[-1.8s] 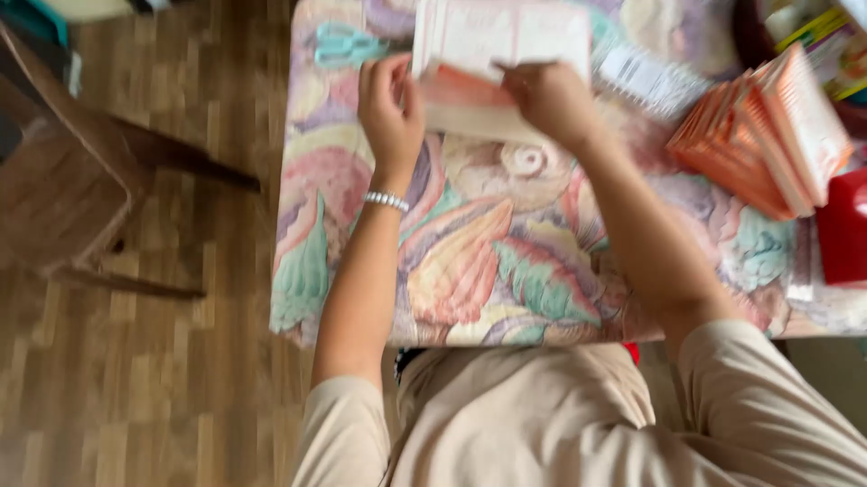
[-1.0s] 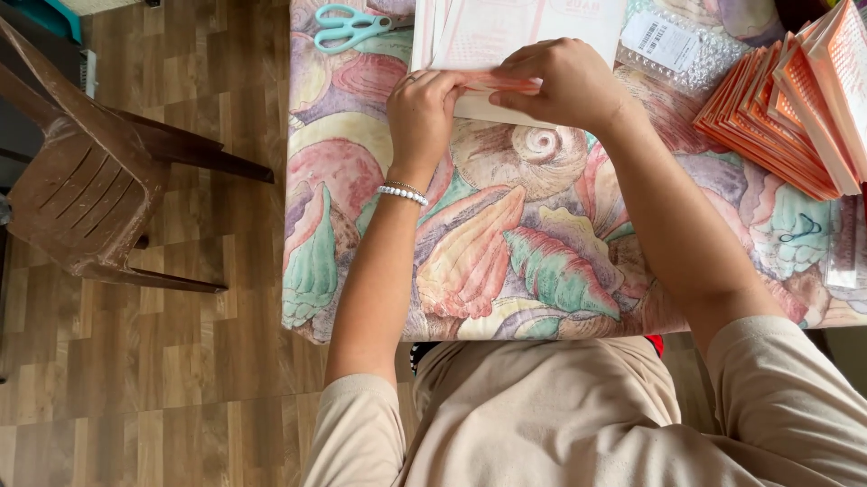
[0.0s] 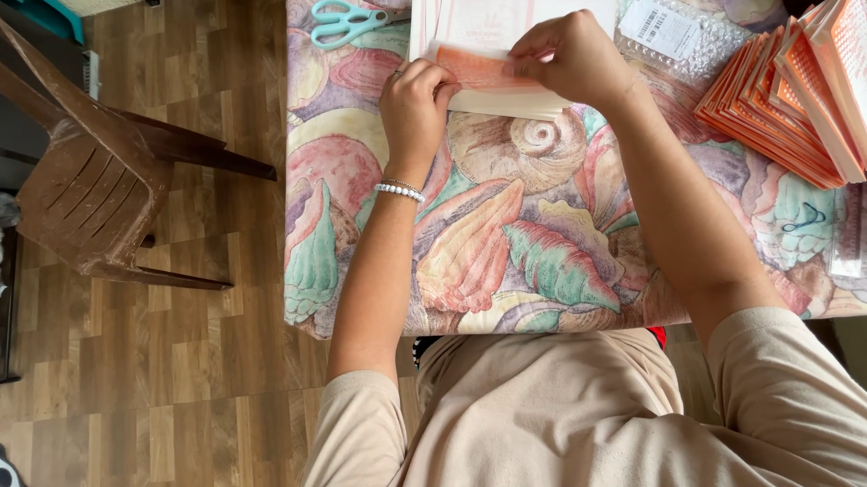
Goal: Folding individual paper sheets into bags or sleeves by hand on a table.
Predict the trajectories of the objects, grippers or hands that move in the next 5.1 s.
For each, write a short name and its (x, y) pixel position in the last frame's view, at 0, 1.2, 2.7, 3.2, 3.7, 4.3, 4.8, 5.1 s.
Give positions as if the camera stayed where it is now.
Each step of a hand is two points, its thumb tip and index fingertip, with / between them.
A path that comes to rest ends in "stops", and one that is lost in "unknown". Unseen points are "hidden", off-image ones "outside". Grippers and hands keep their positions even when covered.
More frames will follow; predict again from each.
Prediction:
orange-printed white paper sheets: (509, 30) (596, 185) (599, 190) (594, 193) (594, 193) (603, 198) (601, 194) (604, 188)
left hand: (458, 84)/(453, 86) (519, 168)/(527, 143) (509, 191)/(517, 195) (509, 187)/(513, 189) (511, 196)/(519, 185) (517, 195)/(524, 194) (513, 194)/(517, 180) (515, 197)/(523, 186)
right hand: (509, 65)/(511, 58) (649, 196)/(698, 130) (644, 190)/(673, 172) (649, 187)/(668, 173) (650, 193)/(676, 176) (665, 188)/(675, 174) (665, 186)/(671, 176) (668, 186)/(680, 181)

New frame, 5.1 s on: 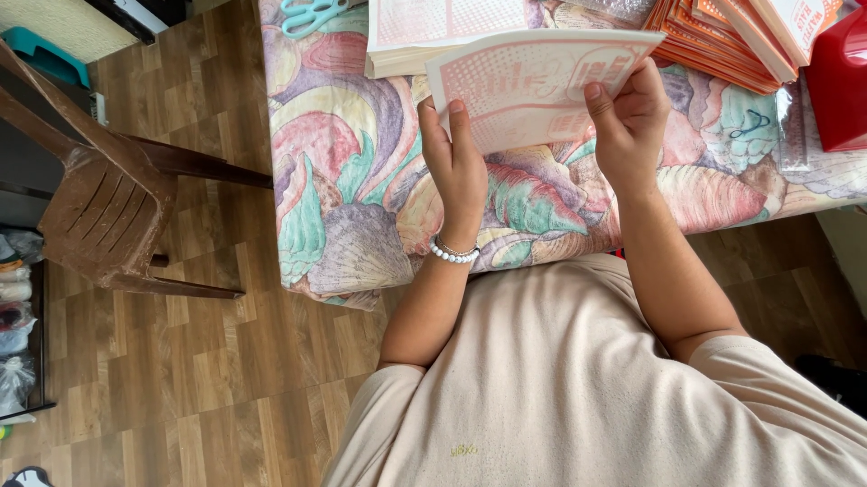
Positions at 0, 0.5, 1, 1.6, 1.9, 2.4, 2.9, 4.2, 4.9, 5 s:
orange-printed white paper sheets: (534, 89) (536, 90) (535, 88) (539, 89) (541, 91) (540, 96) (541, 100) (542, 116) (526, 121) (530, 120)
left hand: (453, 105)/(462, 100) (455, 103)/(461, 91) (455, 105)/(461, 102) (460, 103)/(463, 92) (458, 101)/(464, 117) (450, 107)/(456, 123) (461, 114)/(469, 120) (480, 72)/(484, 87) (455, 139)/(411, 80) (449, 120)/(435, 86)
right hand: (592, 81)/(603, 76) (594, 79)/(601, 68) (593, 80)/(600, 77) (590, 81)/(599, 73) (594, 81)/(602, 75) (597, 83)/(618, 80) (592, 91)/(610, 77) (614, 61)/outside (596, 85)/(603, 87) (596, 88)/(608, 98)

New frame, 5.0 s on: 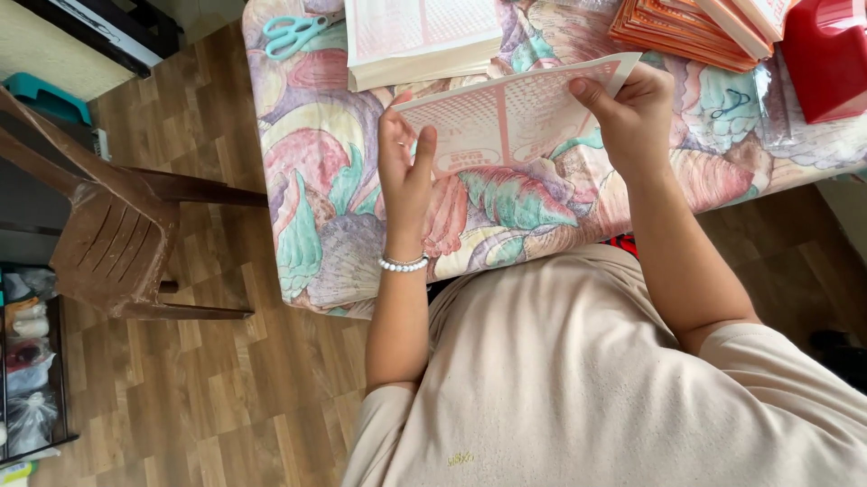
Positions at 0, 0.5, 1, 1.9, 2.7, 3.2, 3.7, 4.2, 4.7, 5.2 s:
orange-printed white paper sheets: (507, 119) (505, 118) (505, 120) (534, 192) (503, 142) (490, 114) (487, 124) (491, 115) stops
left hand: (427, 127)/(412, 95) (421, 122)/(429, 131) (420, 127)/(426, 149) (428, 168)/(420, 141) (433, 130)/(430, 155) (414, 130)/(415, 155) (413, 142)/(419, 147) (414, 140)/(422, 156) (416, 142)/(422, 159) (415, 143)/(422, 163)
right hand: (569, 82)/(582, 92) (575, 88)/(581, 92) (575, 87)/(603, 37) (514, 106)/(511, 113) (503, 77)/(499, 81) (556, 102)/(574, 77) (557, 110)/(570, 79) (562, 112)/(575, 106) (542, 101)/(557, 65) (506, 51)/(506, 59)

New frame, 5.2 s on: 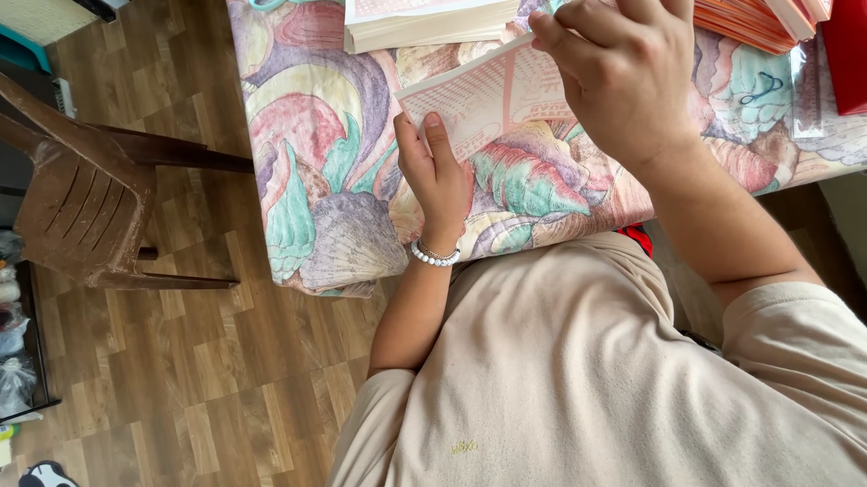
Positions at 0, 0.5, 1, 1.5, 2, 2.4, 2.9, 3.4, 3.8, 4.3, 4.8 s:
orange-printed white paper sheets: (509, 87) (552, 171) (546, 148) (544, 145) stops
left hand: (427, 119)/(432, 142) (457, 177)/(452, 168) (452, 111)/(457, 94) (446, 106)/(461, 96) (454, 110)/(465, 104) (469, 107)/(461, 114) (462, 105)/(456, 113) (461, 108)/(455, 118) (452, 132)/(462, 98) (470, 120)/(494, 85) (477, 129)/(496, 92)
right hand: (542, 15)/(540, 25) (580, 68)/(580, 84) (545, 60)/(534, 74) (525, 73)/(522, 66) (510, 96)/(507, 95) (511, 98)/(515, 104) (498, 111)/(505, 111) (505, 109)/(512, 111) (502, 109)/(509, 110) (527, 90)/(532, 97) (544, 74)/(547, 81)

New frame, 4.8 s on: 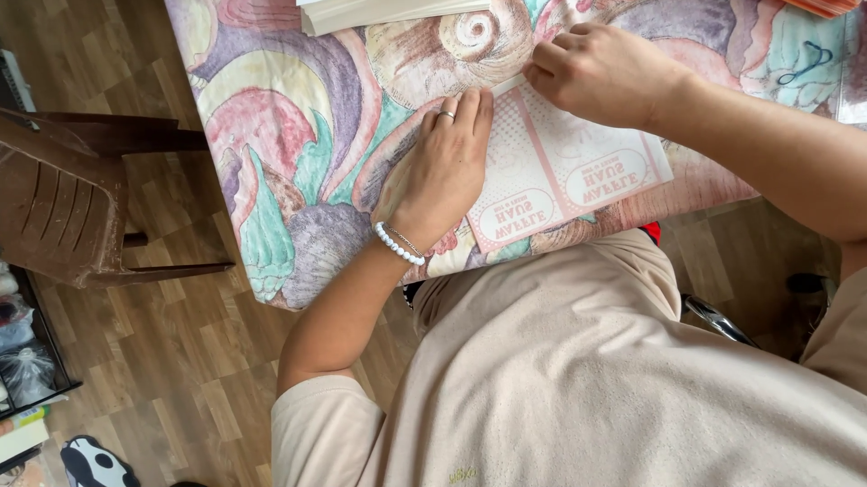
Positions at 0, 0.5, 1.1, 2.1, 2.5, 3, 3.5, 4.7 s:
left hand: (468, 135)/(489, 90) (479, 129)/(499, 83) (482, 122)/(501, 81) (504, 125)/(519, 77) (518, 111)/(525, 84) (516, 114)/(537, 63) (509, 106)/(542, 65) (522, 90)/(531, 69)
right hand: (545, 63)/(549, 71) (545, 71)/(541, 74) (548, 73)/(564, 84) (578, 57)/(580, 61) (583, 55)/(591, 71) (583, 48)/(596, 54) (592, 46)/(600, 52) (689, 102)/(705, 65)

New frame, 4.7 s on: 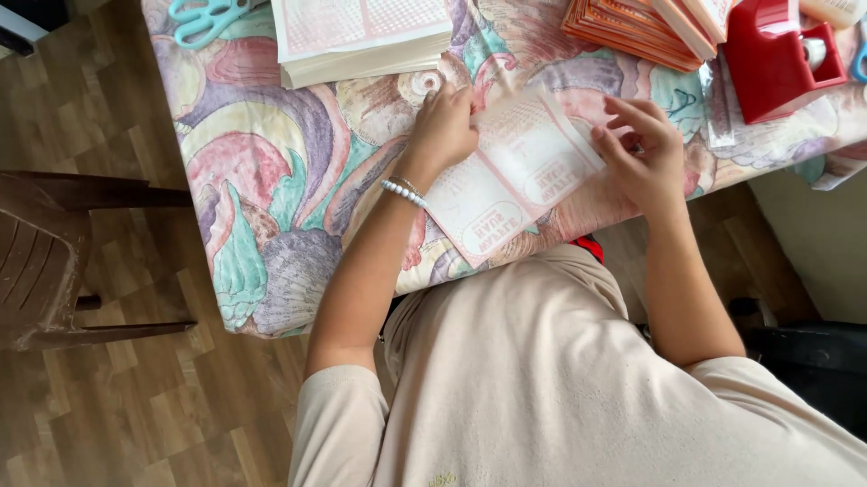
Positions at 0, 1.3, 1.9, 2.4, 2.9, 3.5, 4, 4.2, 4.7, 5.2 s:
orange-printed white paper sheets: (504, 173) (472, 152) (473, 176) stops
left hand: (471, 127)/(477, 111) (391, 191)/(402, 223) (414, 197)/(399, 161) (414, 198)/(399, 166) (372, 142)/(369, 129) (366, 137)/(372, 151) (389, 172)/(393, 153) (392, 177)/(394, 151) (389, 178)/(391, 149) (392, 153)/(402, 126)
right hand: (599, 127)/(606, 99) (367, 146)/(373, 102) (387, 144)/(386, 135) (386, 135)/(381, 126) (393, 137)/(387, 136) (384, 133)/(407, 136) (399, 141)/(409, 139) (404, 123)/(426, 129) (409, 121)/(436, 130) (426, 110)/(446, 110)

